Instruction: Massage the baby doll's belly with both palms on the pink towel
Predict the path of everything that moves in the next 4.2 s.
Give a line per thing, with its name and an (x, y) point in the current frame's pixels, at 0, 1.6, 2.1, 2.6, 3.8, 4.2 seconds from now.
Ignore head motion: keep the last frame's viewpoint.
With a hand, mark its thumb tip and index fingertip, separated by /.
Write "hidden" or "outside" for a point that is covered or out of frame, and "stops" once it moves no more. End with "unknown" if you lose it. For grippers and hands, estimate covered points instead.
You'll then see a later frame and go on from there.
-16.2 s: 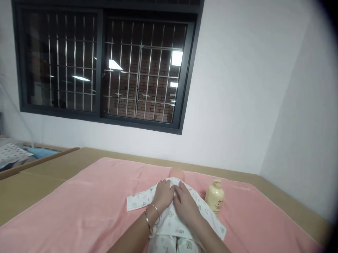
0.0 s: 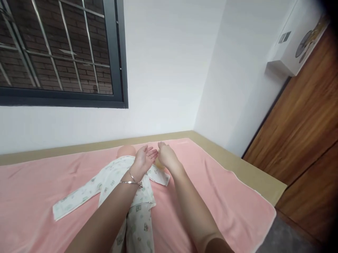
baby doll in white patterned pajamas: (134, 197) (134, 197) (134, 197) (134, 197) (125, 207) (125, 204)
left hand: (149, 147)/(153, 146) (119, 188)/(115, 164) (80, 175)/(114, 153) unknown
right hand: (162, 152)/(157, 145) (98, 247)/(99, 200) outside/(74, 238) (125, 180)/(121, 161) (124, 174)/(121, 168) (118, 179)/(112, 174)

